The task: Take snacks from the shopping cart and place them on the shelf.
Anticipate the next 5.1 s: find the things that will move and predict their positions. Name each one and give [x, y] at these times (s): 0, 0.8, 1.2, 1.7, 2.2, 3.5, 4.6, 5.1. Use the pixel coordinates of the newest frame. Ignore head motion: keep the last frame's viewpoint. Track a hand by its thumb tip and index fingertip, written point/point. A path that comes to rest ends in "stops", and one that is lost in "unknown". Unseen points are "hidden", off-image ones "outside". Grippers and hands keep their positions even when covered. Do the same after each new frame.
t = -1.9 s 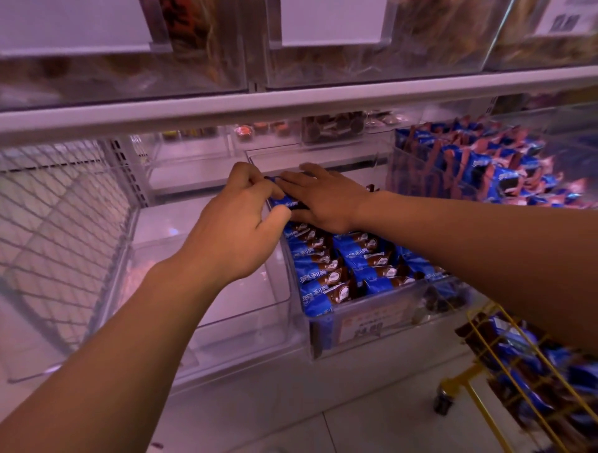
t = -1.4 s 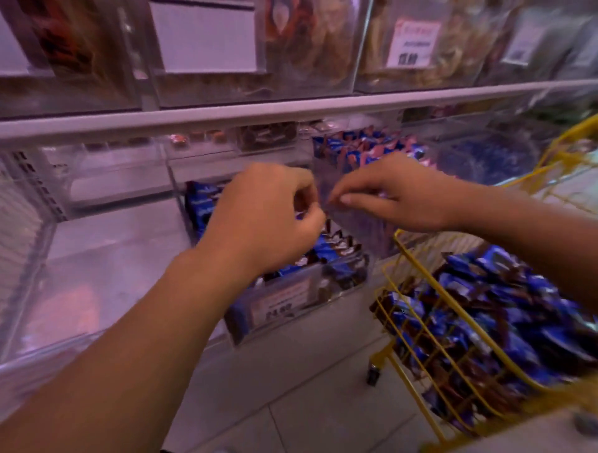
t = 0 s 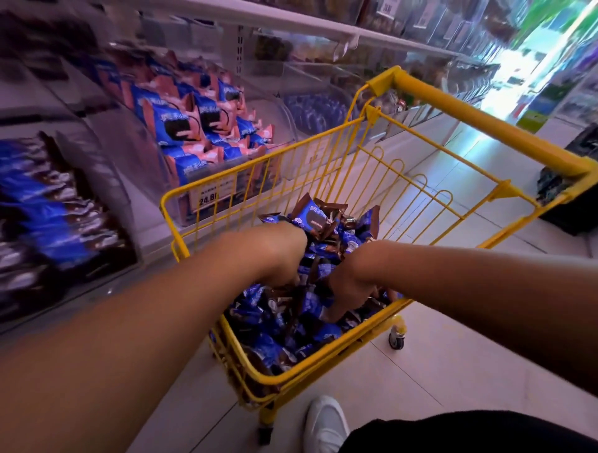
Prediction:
bunch of blue and brown Oreo packets: [316, 280] [222, 160] [168, 165] [182, 162] [188, 178] [189, 131] outside outside
left hand: [298, 282]/[289, 263] [154, 156]/[192, 164] [133, 162]/[153, 156] [145, 144]/[146, 142] [209, 195]/[200, 130] [200, 164]/[194, 115] outside outside
right hand: [320, 310]/[341, 293] [258, 123]/[222, 133] [194, 160]/[174, 153] [198, 163]/[182, 143] [211, 180]/[213, 167] [230, 154]/[240, 130] outside outside

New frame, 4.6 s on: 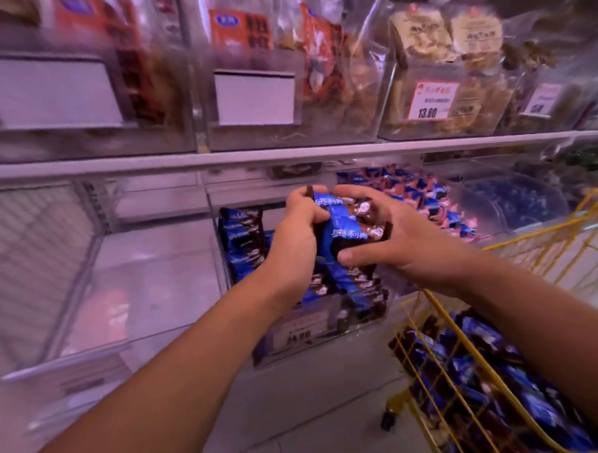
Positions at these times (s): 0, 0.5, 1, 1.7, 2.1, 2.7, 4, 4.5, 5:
bunch of blue and brown Oreo packets: [344, 227] [242, 243] [238, 239] hidden hidden hidden [262, 254] stops
bunch of blue and brown Oreo packets: hidden hidden hidden hidden hidden [545, 341] [499, 262] [521, 267] [511, 265]
left hand: [319, 217]/[341, 194] [227, 240]/[226, 240] [225, 230]/[227, 228] [481, 350]/[454, 323] [467, 357]/[471, 296] [526, 360]/[524, 336] [476, 254]/[478, 260] [504, 266]/[488, 224] [512, 258]/[496, 244]
right hand: [344, 268]/[332, 202] [241, 263]/[234, 228] [231, 255]/[232, 208] [557, 373]/[536, 333] [597, 385]/[587, 329] [575, 366]/[582, 361] [528, 284]/[539, 250] [581, 294]/[567, 266] [562, 285]/[527, 256]

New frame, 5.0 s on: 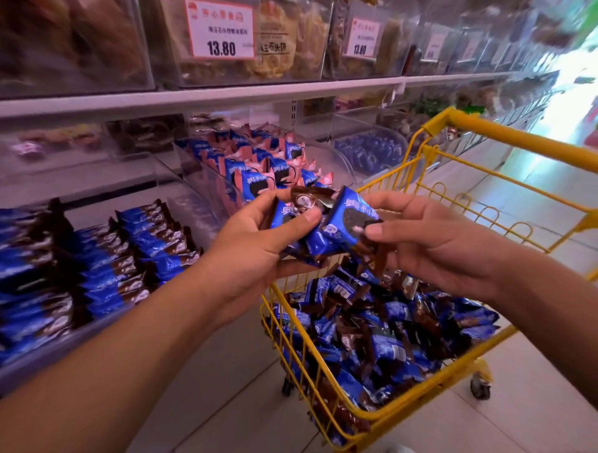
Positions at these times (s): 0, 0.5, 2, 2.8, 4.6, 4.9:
bunch of blue and brown Oreo packets: [327, 224] [328, 226] [332, 232] [209, 257] hidden hidden
left hand: [319, 217]/[316, 202] [351, 258]/[317, 208] [311, 221]/[314, 204] [157, 180]/[185, 222] [364, 393]/[341, 336] [339, 373]/[344, 365]
right hand: [369, 237]/[345, 210] [370, 239]/[343, 218] [367, 252]/[356, 199] [218, 296]/[202, 232] [449, 311]/[428, 256] [465, 328]/[451, 298]

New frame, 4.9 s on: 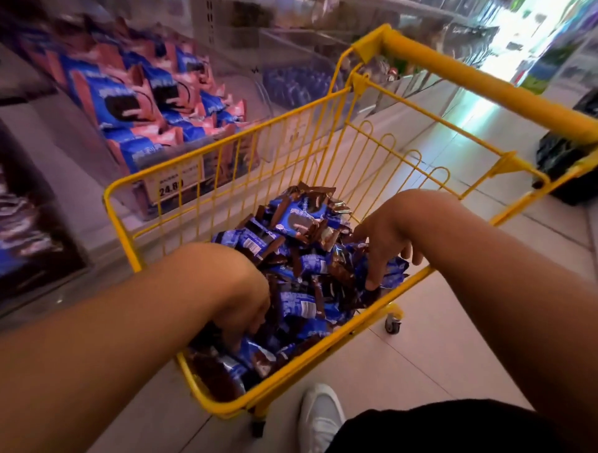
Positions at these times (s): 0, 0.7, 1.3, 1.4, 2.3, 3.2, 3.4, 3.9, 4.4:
bunch of blue and brown Oreo packets: hidden [264, 249] [234, 200] [226, 205] [186, 210] [101, 170] [87, 164] [107, 120] [116, 109]
left hand: [235, 338]/[247, 327] [277, 261]/[264, 247] [243, 188]/[219, 195] [235, 192]/[217, 186] [219, 220]/[216, 205] [189, 149]/[191, 141] [174, 177]/[193, 149] [163, 197]/[159, 123] [191, 170]/[178, 116]
right hand: [376, 280]/[369, 249] [370, 266]/[367, 253] [317, 212]/[305, 212] [304, 218]/[283, 219] [275, 316]/[238, 265] [216, 203]/[189, 102] [211, 211]/[177, 121] [255, 129]/[246, 132] [250, 136]/[246, 119]

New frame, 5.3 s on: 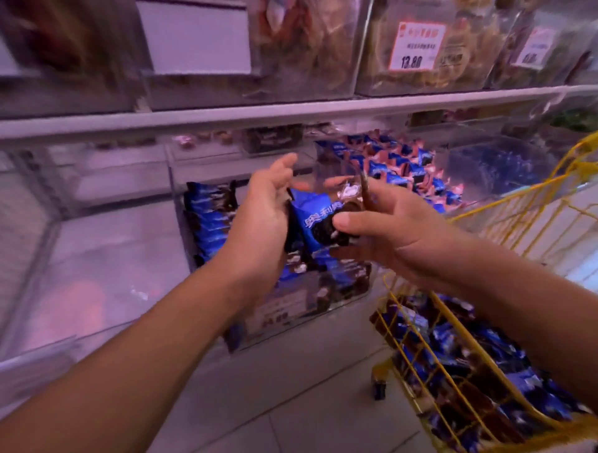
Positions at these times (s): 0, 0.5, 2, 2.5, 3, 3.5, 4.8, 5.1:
bunch of blue and brown Oreo packets: [324, 215] [236, 230] [247, 193] [240, 197] [249, 195] stops
bunch of blue and brown Oreo packets: hidden hidden hidden hidden hidden hidden outside [540, 241]
left hand: [285, 171]/[308, 150] [203, 190]/[219, 201] [250, 234]/[229, 213] [246, 241]/[231, 235] [419, 216]/[391, 222] [499, 401]/[449, 355] [510, 236]/[520, 245] [508, 204]/[535, 257]
right hand: [328, 231]/[321, 193] [267, 239]/[230, 231] [257, 198]/[256, 184] [243, 196]/[242, 185] [423, 215]/[426, 220] outside/[568, 438] outside [539, 264]/[525, 247]

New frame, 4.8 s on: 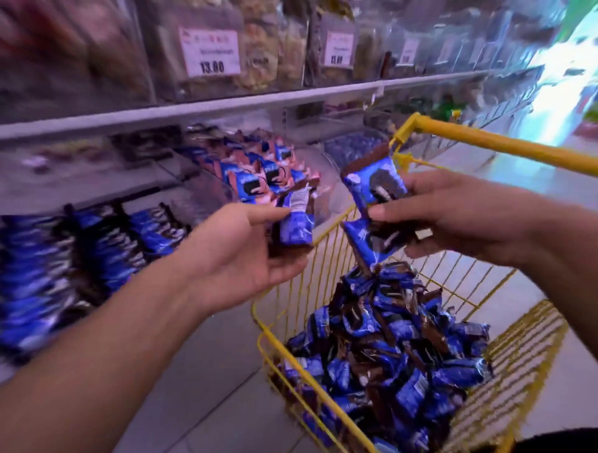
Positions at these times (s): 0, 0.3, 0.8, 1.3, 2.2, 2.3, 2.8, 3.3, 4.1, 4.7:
bunch of blue and brown Oreo packets: [360, 207] [298, 215] [310, 257] [299, 240] [282, 209] [280, 205] [221, 206] [64, 219] [98, 220] [85, 220]
left hand: [298, 213]/[314, 218] [263, 188]/[291, 229] [308, 237]/[316, 231] [309, 252]/[299, 225] [259, 186]/[264, 187] [266, 172]/[273, 184] [240, 250]/[210, 191] [73, 257]/[8, 190] [69, 295]/[90, 263] [67, 283]/[73, 264]
right hand: [373, 221]/[366, 214] [306, 234]/[296, 221] [306, 293]/[309, 278] [327, 257]/[328, 235] [308, 212]/[294, 196] [307, 205]/[293, 188] [228, 240]/[238, 192] [93, 238]/[64, 213] [90, 238]/[81, 194] [73, 237]/[61, 192]

